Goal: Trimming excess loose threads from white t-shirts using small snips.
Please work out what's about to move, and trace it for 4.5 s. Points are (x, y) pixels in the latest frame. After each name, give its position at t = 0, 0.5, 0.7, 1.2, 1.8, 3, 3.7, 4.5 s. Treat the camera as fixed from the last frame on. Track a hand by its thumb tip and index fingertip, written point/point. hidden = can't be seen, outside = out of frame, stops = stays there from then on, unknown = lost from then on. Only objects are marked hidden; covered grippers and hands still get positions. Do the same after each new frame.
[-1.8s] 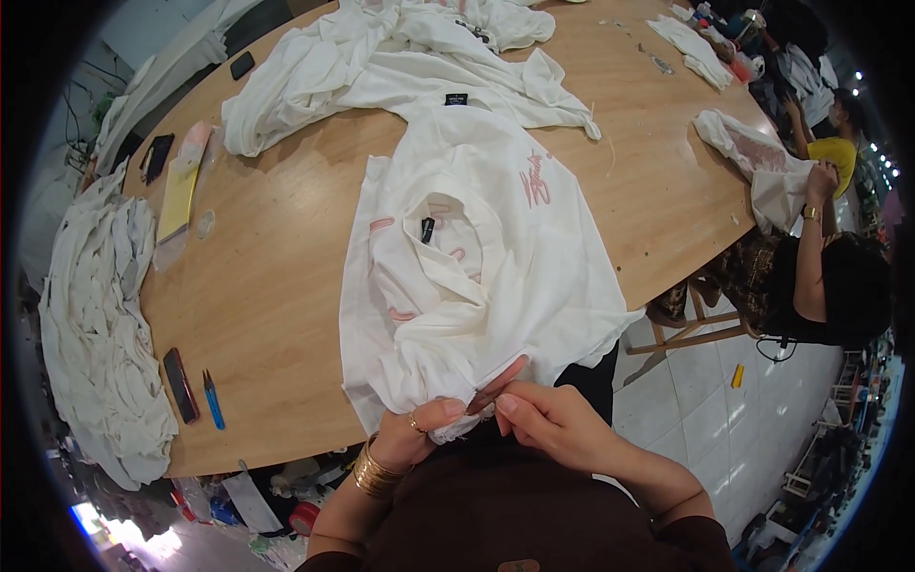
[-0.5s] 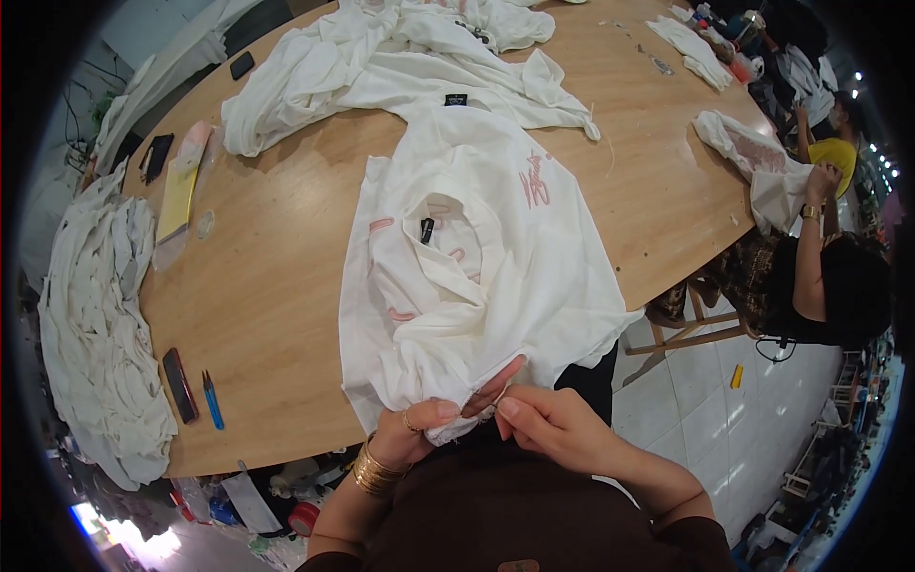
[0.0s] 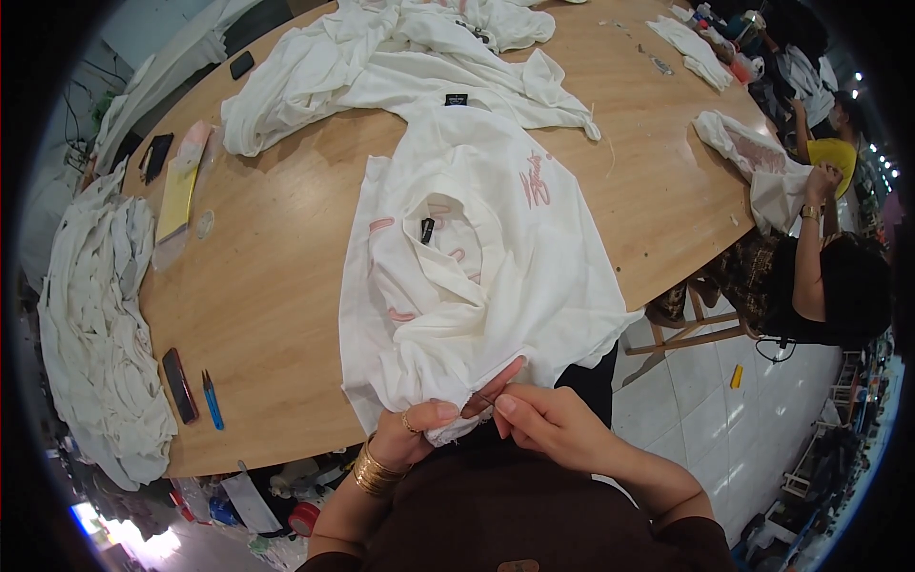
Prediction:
left hand: (445, 411)/(464, 344) (447, 410)/(465, 343) (444, 413)/(463, 350) (461, 415)/(463, 343) (463, 416)/(461, 352) (474, 420)/(474, 367) (471, 416)/(473, 366) (472, 418)/(469, 360)
right hand: (504, 397)/(508, 432) (501, 398)/(508, 430) (505, 397)/(509, 430) (502, 402)/(510, 427) (503, 408)/(506, 416) (502, 409)/(513, 410) stops

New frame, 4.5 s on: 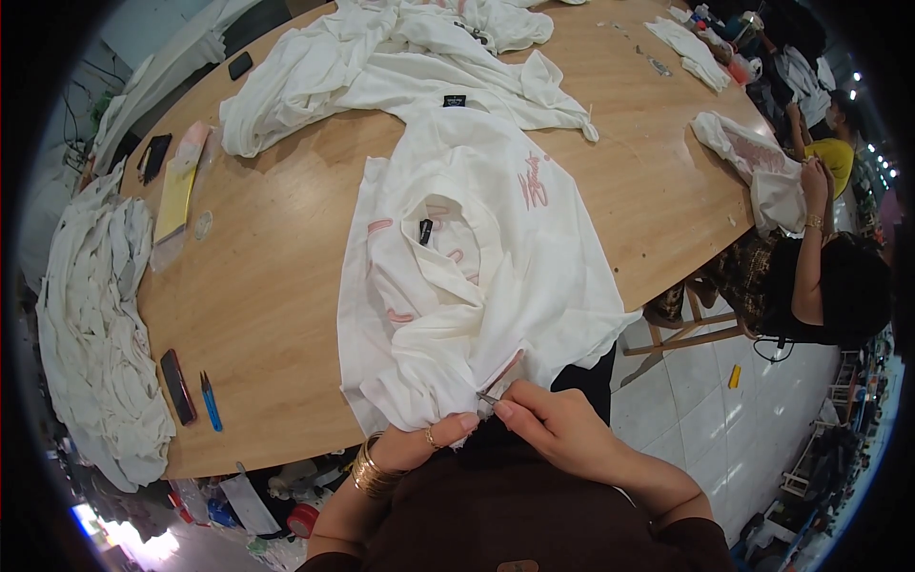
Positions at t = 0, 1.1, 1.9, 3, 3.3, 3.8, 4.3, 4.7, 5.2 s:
white t-shirt with pink print: (467, 286) (467, 285) (495, 278) (512, 282) stops
blue-handled thread snips: (492, 402) (548, 325) (613, 333) (617, 325) (601, 360) (595, 344) (583, 355) (654, 328) (626, 344)
left hand: (471, 418)/(468, 361) (473, 378)/(485, 352) (507, 335)/(505, 324) (541, 366)/(532, 330) (542, 364)/(534, 334) (541, 369)/(536, 343) (541, 372)/(538, 347) (545, 371)/(543, 339) (534, 359)/(524, 321)
right hand: (501, 411)/(514, 414) (532, 337)/(530, 322) (582, 335)/(581, 338) (590, 319)/(598, 313) (569, 346)/(581, 327) (574, 345)/(587, 325) (568, 347)/(580, 334) (627, 311)/(640, 306) (606, 334)/(606, 323)

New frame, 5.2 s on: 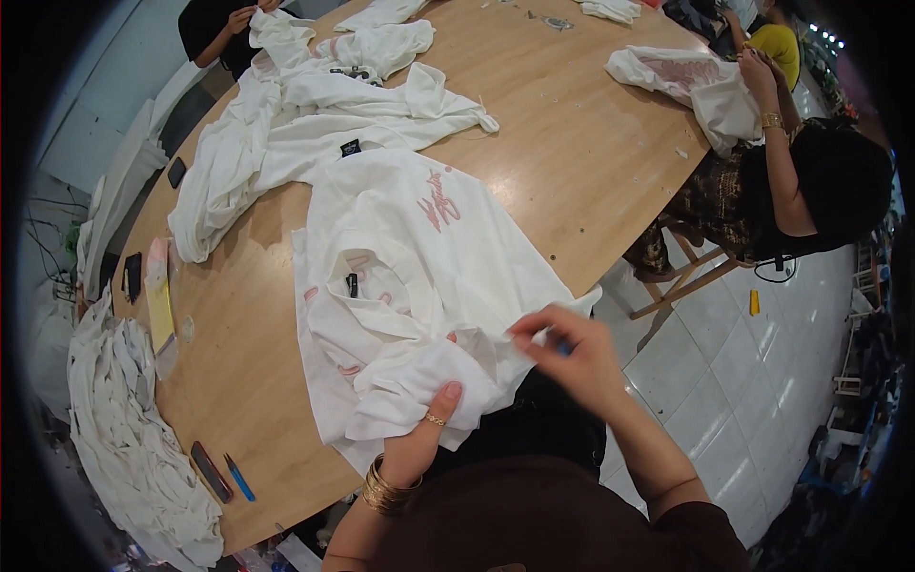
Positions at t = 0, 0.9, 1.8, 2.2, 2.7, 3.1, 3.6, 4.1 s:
blue-handled thread snips: (558, 345) (523, 360) (510, 385) (555, 361) (510, 390) (565, 330) (511, 375) (523, 386)
left hand: (457, 387)/(444, 351) (455, 391)/(443, 359) (451, 391)/(439, 364) (447, 391)/(436, 364) (452, 393)/(442, 370) (445, 393)/(435, 368) (454, 396)/(446, 369) (449, 391)/(439, 364)
right hand: (530, 341)/(530, 329) (510, 363)/(508, 339) (513, 376)/(496, 359) (527, 359)/(519, 337) (515, 385)/(495, 368) (539, 338)/(543, 308) (516, 371)/(501, 353) (506, 382)/(495, 364)

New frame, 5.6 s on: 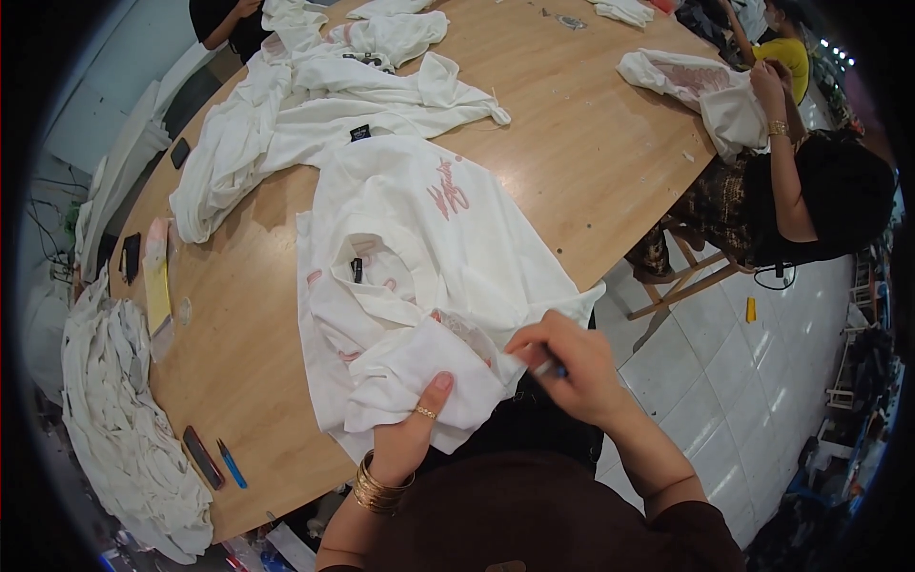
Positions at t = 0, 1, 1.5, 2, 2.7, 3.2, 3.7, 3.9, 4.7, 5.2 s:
blue-handled thread snips: (550, 362) (531, 378) (540, 373) (520, 356) (512, 353) (512, 377) (513, 355) (545, 344) (512, 373) (624, 315)
left hand: (446, 378)/(437, 353) (469, 398)/(432, 343) (472, 391)/(435, 329) (468, 389)/(452, 357) (469, 383)/(459, 360) (453, 379)/(447, 363) unknown
right hand: (533, 362)/(519, 340) (509, 380)/(496, 360) (513, 372)/(503, 352) (510, 361)/(503, 335) (481, 367)/(483, 362) (480, 380)/(487, 360) (476, 376)/(488, 378) (513, 348)/(522, 354) (482, 382)/(485, 369) (632, 266)/(626, 271)

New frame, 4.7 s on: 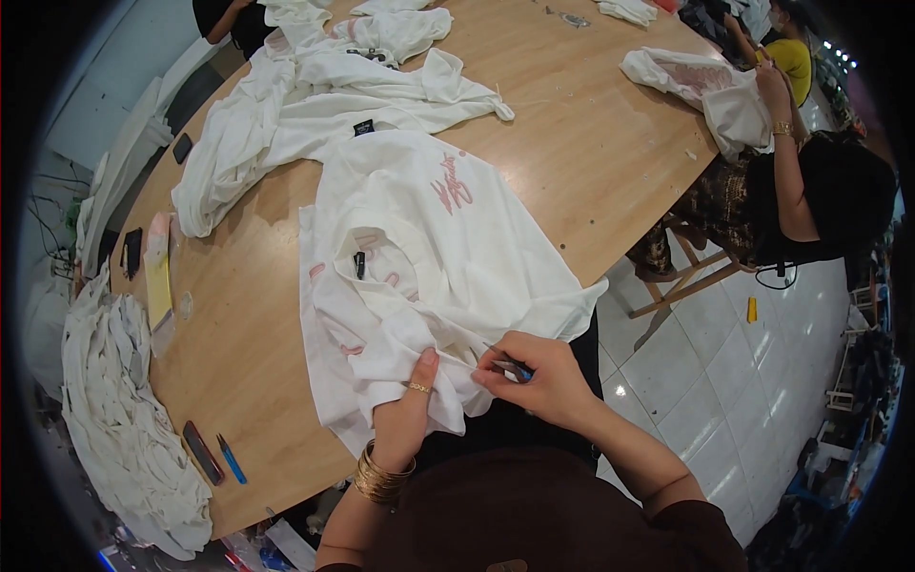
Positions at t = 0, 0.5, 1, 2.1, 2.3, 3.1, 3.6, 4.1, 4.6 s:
blue-handled thread snips: (515, 368) (627, 310) (591, 316) (525, 345) (509, 358) (510, 366) (563, 327) (503, 354) (591, 305)
left hand: (433, 358)/(419, 336) (421, 349)/(410, 333) (423, 351)/(407, 330) (419, 353)/(434, 343) (425, 360)/(443, 348) (421, 366)/(443, 354) (413, 363)/(431, 347) (464, 388)/(456, 360) (443, 370)/(424, 345)
right hand: (484, 376)/(487, 363) (634, 261)/(629, 266) (567, 314)/(567, 301) (494, 361)/(495, 367) (477, 379)/(480, 374) (478, 385)/(484, 382) (527, 330)/(529, 338) (472, 374)/(480, 372) (552, 306)/(554, 293)

